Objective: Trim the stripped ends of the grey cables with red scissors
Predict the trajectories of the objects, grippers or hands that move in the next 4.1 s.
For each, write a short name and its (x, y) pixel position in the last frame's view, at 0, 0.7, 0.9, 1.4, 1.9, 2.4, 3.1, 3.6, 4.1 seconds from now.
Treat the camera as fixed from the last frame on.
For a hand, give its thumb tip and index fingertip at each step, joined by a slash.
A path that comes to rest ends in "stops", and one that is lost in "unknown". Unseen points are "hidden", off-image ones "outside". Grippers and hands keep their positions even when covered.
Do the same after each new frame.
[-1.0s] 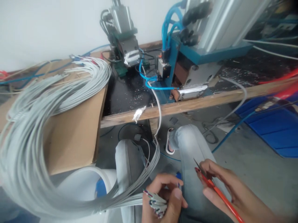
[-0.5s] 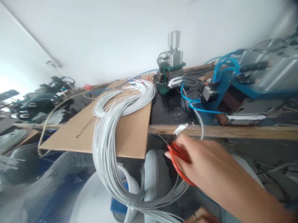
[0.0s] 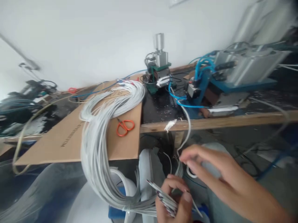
right hand: (184, 162)/(180, 162) (208, 184)/(203, 200) (207, 182)/(203, 198) (210, 183)/(205, 197) (215, 193)/(221, 210) (215, 187)/(218, 207) (212, 189)/(215, 206) (213, 192)/(217, 207) (219, 191)/(225, 208)

